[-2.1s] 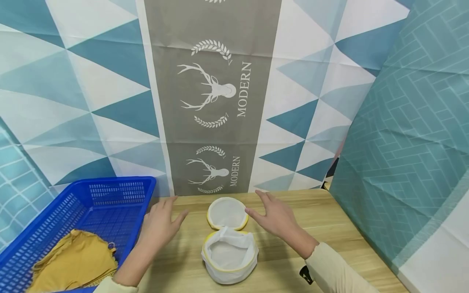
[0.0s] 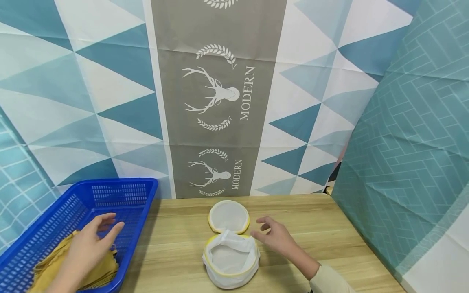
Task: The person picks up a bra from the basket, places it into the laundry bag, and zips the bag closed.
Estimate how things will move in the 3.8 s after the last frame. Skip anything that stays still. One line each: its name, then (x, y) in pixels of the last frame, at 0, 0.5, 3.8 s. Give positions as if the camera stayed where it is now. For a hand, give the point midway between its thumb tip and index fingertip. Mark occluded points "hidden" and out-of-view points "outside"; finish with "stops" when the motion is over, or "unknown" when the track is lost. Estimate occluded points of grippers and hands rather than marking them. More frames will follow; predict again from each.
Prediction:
left hand: (112, 219) (95, 224) unknown
right hand: (250, 230) (247, 236) (245, 246)

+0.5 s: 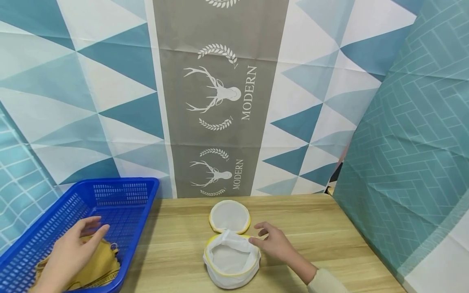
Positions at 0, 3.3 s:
right hand: (248, 236) (246, 246)

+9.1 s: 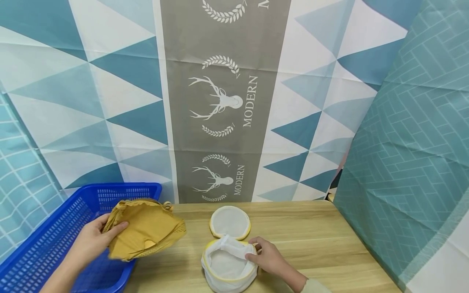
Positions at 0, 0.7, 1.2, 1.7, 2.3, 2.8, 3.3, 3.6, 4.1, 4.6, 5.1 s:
mustard yellow bra: (144, 229) (158, 232) (169, 234) (183, 234) (195, 234) (203, 235) (209, 235) (216, 236) (225, 242) (223, 245) (223, 248)
white mesh laundry bag with yellow trim: (229, 260) (230, 260) (230, 261) (231, 261) (232, 263) (232, 266) (231, 268) (232, 270) (232, 274) stops
left hand: (118, 221) (133, 223) (145, 225) (159, 225) (173, 226) (178, 227) (186, 227) (192, 229) (202, 234) stops

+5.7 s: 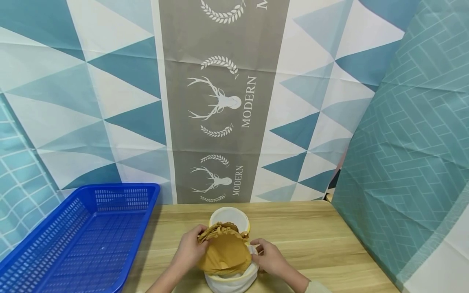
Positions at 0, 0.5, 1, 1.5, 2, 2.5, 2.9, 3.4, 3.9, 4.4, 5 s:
left hand: (206, 240) (212, 243) (212, 245) (213, 244) (211, 246) (209, 247) (209, 247) (213, 244) (200, 246) (197, 245) (203, 247)

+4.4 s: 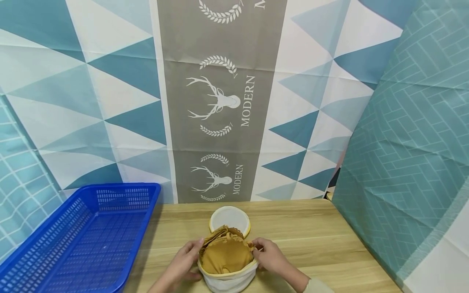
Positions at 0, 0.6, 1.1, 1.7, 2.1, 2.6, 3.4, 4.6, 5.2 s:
left hand: (197, 243) (203, 246) (203, 242) (207, 238) (207, 241) (208, 241) (205, 246) (214, 251) (215, 249)
right hand: (247, 252) (245, 251) (245, 247) (244, 242) (243, 242) (243, 240) (239, 255) (232, 253) (231, 258)

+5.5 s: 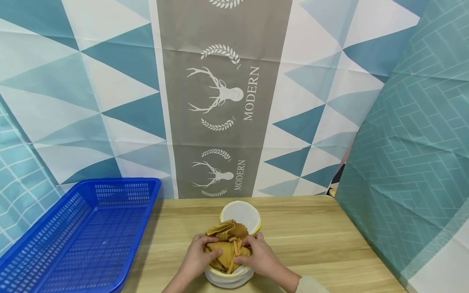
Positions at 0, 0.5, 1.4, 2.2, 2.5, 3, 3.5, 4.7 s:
left hand: (216, 248) (215, 250) (216, 250) (217, 254) (218, 254) (217, 258) (217, 257) (212, 258)
right hand: (233, 257) (234, 254) (237, 259) (237, 260) (237, 262) (231, 260) (232, 266) (233, 259)

